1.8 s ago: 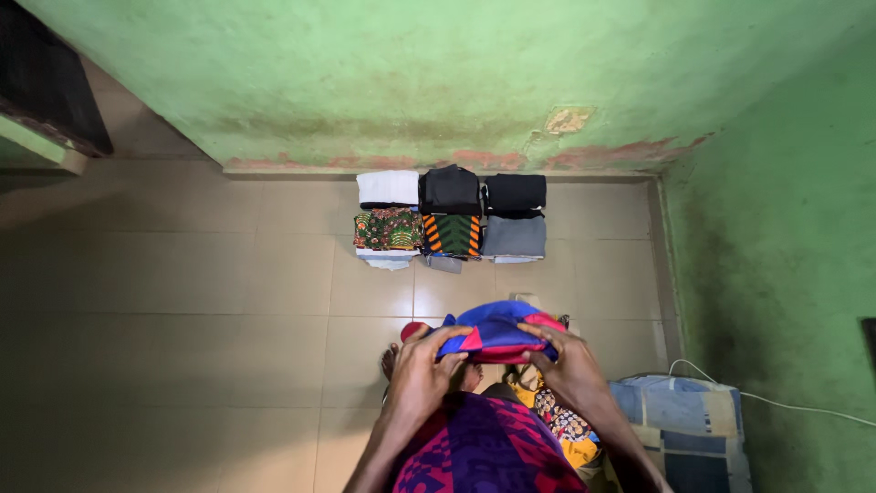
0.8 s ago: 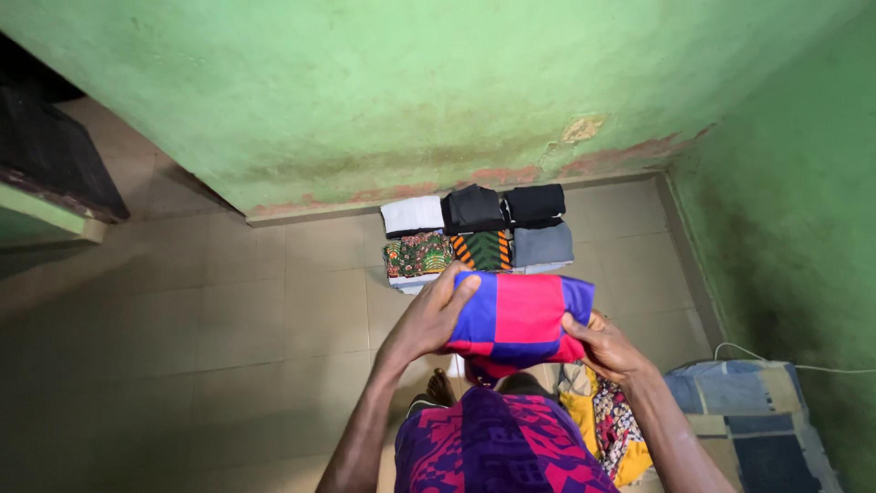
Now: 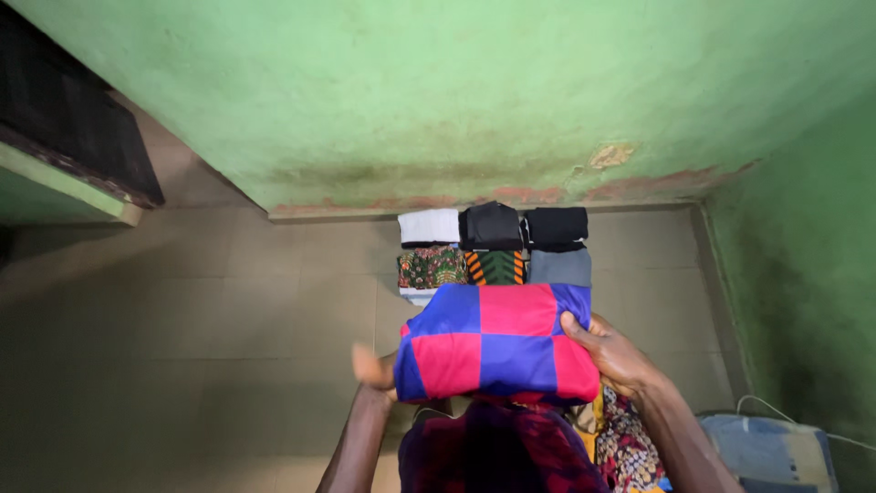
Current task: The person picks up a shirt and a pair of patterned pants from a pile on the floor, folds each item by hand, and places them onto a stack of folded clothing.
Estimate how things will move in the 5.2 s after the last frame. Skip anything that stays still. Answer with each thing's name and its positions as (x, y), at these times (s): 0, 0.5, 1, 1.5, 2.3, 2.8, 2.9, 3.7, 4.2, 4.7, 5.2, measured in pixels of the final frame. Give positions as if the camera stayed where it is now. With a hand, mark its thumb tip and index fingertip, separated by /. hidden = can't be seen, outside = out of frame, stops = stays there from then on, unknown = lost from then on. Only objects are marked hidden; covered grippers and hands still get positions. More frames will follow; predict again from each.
red and blue checkered jersey: (498, 342) (546, 297) (534, 301) (503, 245) (486, 254) (486, 245) (482, 244) (473, 251) (463, 255) (466, 243) (487, 235)
left hand: (433, 350)/(458, 339) (458, 342)/(477, 334) (454, 345)/(486, 310) (403, 298)/(430, 289) (402, 271)/(387, 230) (397, 220)/(416, 235) (393, 221)/(417, 225) (416, 258)/(420, 251) (411, 265)/(415, 230) (406, 291)/(415, 224) (422, 254)/(427, 230)
right hand: (563, 318)/(540, 315) (637, 266)/(610, 251) (623, 264)/(606, 246) (605, 235)/(581, 205) (578, 212)/(555, 214) (576, 204)/(548, 210) (553, 225)/(532, 228) (535, 255)/(533, 231) (532, 267)/(512, 228) (542, 245)/(526, 226) (562, 239)/(547, 220)

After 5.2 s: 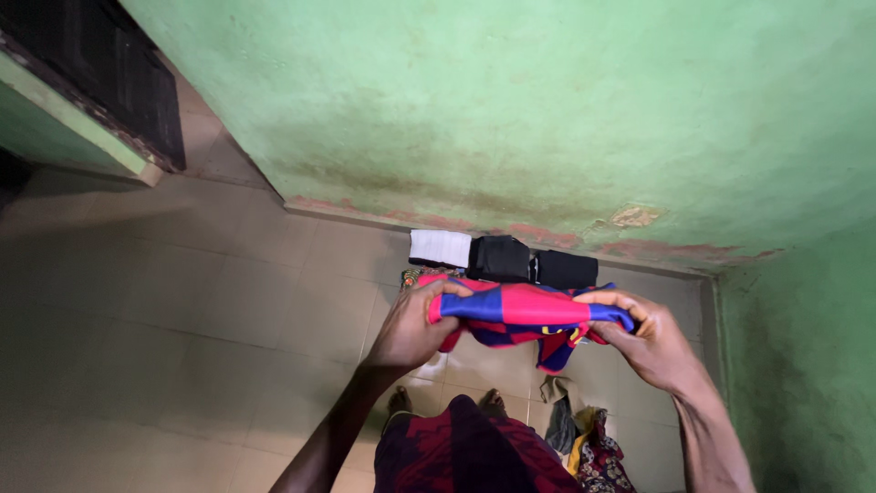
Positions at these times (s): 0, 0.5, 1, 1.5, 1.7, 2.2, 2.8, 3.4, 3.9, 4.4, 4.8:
red and blue checkered jersey: (520, 310) (508, 307) (508, 309) (513, 359) (488, 353) (519, 321) (484, 391) (472, 409) (484, 421) (551, 374) (597, 342)
left hand: (457, 319)/(464, 296) (435, 287)/(442, 279) (432, 274)/(437, 267) (481, 342)/(501, 290) (471, 302)/(484, 279) (474, 316)/(491, 314) (479, 405)/(475, 377) (403, 412)/(423, 400) (430, 380)/(437, 393) (484, 349)/(479, 366) (522, 333)/(523, 346)
right hand: (591, 325)/(579, 303) (595, 294)/(577, 288) (603, 279)/(580, 276) (559, 322)/(538, 315) (534, 342)/(516, 329) (537, 325)/(526, 319) (520, 395)/(509, 364) (530, 407)/(520, 390) (568, 442)/(547, 428) (599, 386)/(585, 391) (640, 348)/(629, 362)

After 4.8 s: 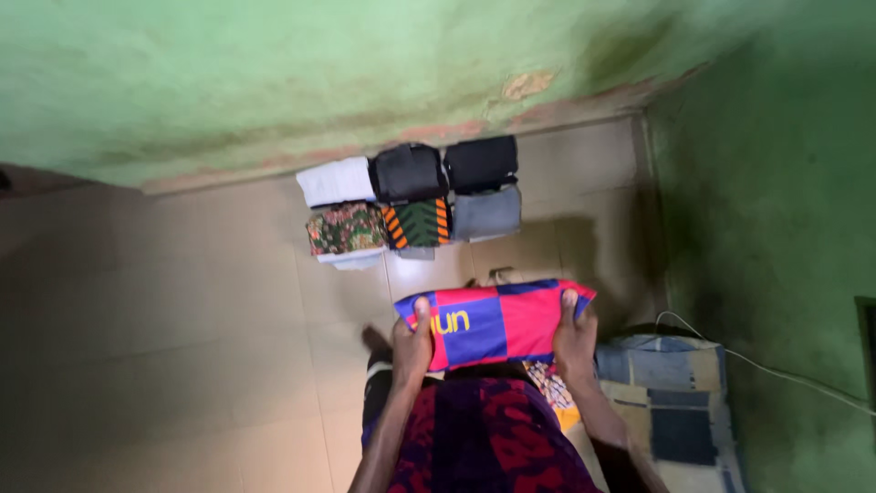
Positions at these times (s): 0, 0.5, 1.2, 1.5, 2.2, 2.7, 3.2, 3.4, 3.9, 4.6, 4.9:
red and blue checkered jersey: (495, 325) (538, 257) (511, 212) (493, 210) (494, 205) (498, 205) (504, 201) stops
left hand: (421, 304)/(433, 310) (470, 237)/(447, 233) (470, 195)/(461, 210) (462, 194)/(456, 210) (480, 203)/(465, 193) (493, 202)/(473, 192) (485, 223)/(468, 216) (487, 260)/(478, 261) (488, 262)/(482, 255) (385, 267)/(377, 267) (363, 277)/(353, 274)
right hand: (570, 292)/(560, 309) (608, 231)/(597, 250) (556, 194)/(551, 206) (531, 193)/(529, 203) (517, 197)/(532, 193) (512, 194)/(528, 189) (513, 216)/(531, 209) (503, 247)/(514, 240) (519, 269)/(518, 267) (507, 328)/(515, 327) (472, 388)/(479, 392)

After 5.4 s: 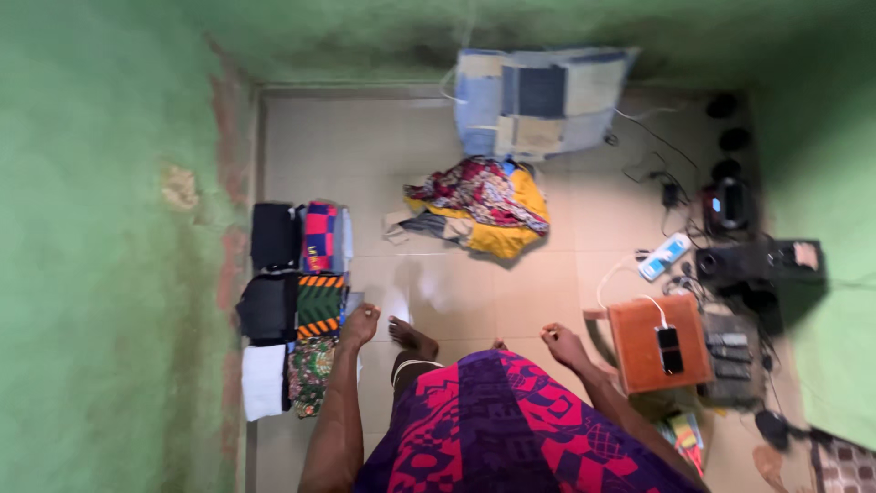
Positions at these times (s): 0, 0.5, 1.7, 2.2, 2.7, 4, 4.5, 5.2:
maroon floral patterned pants: (476, 190) (476, 190) (476, 190) (476, 190) (459, 182) (586, 193) (542, 212) (554, 241)
left hand: (384, 300)/(377, 301) (441, 325)/(432, 325) (483, 277)/(475, 282) (550, 232)/(546, 239) (523, 275)/(517, 279) (524, 220)/(510, 208) (515, 167)/(528, 179) (564, 262)/(569, 223)
right hand: (535, 326)/(540, 324) (580, 360)/(582, 363) (547, 259)/(547, 261) (517, 229)/(515, 224) (512, 205)/(510, 206) (667, 100)/(647, 97) (657, 126)/(657, 113) (612, 234)/(612, 215)

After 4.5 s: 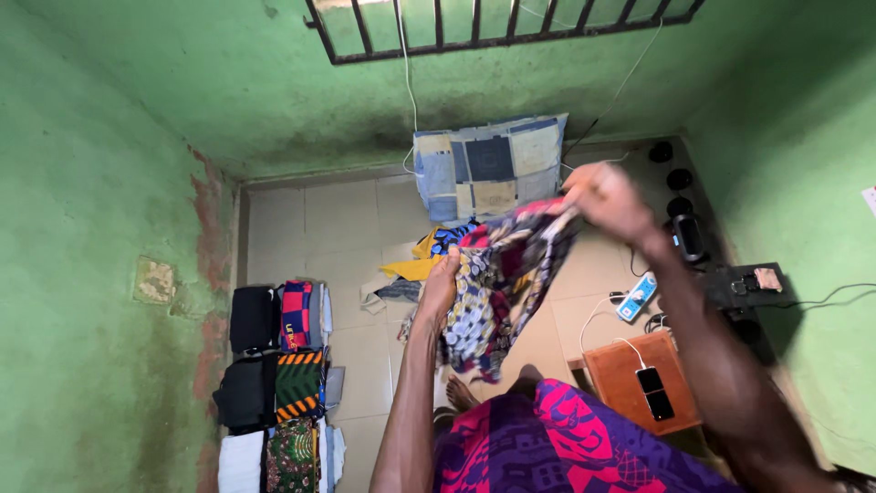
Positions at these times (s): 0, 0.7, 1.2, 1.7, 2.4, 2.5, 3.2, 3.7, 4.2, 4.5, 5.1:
maroon floral patterned pants: (500, 288) (535, 319) (600, 325) (572, 303) (496, 269) (493, 266) (495, 217) (492, 229) (451, 250) (395, 302) (320, 357)
left hand: (453, 251)/(470, 260) (516, 345)/(515, 301) (537, 282)/(529, 271) (496, 259)/(497, 253) (419, 243)/(414, 238) (425, 234)/(418, 230) (441, 302)/(441, 299) (416, 239)/(419, 230) (382, 289)/(365, 281) (317, 347)/(291, 340) (192, 471)/(194, 474)
right hand: (573, 200)/(572, 186) (558, 309)/(555, 290) (655, 292)/(652, 266) (646, 260)/(644, 244) (582, 249)/(572, 229) (564, 240)/(562, 223) (590, 274)/(574, 266) (559, 153)/(531, 141) (505, 175)/(482, 178) (452, 234)/(433, 217) (318, 247)/(320, 246)

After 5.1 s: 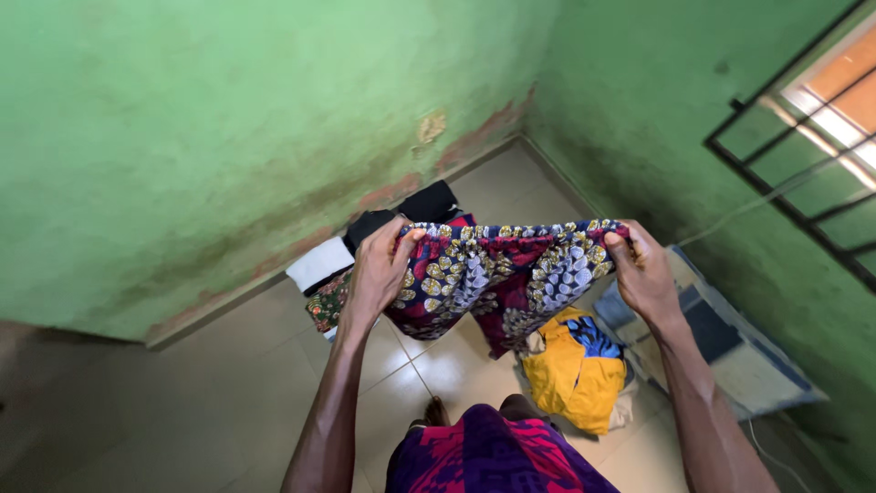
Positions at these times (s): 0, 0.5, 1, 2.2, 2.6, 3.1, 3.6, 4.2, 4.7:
maroon floral patterned pants: (495, 278) (475, 271) (435, 239) (342, 145) (299, 141) (291, 145) (326, 164) (305, 173) (312, 211)
left hand: (419, 230)/(409, 232) (376, 251)/(378, 263) (365, 244)/(355, 246) (291, 132)/(285, 144) (319, 150)/(317, 157) (317, 159)/(316, 156) (294, 158)/(295, 149) (243, 151)/(278, 164) (266, 236)/(280, 231)
right hand: (608, 235)/(601, 235) (554, 216)/(551, 218) (493, 173)/(496, 184) (367, 101)/(371, 103) (328, 152)/(325, 134) (322, 168)/(313, 135) (353, 128)/(343, 114) (359, 147)/(344, 129) (354, 160)/(347, 169)

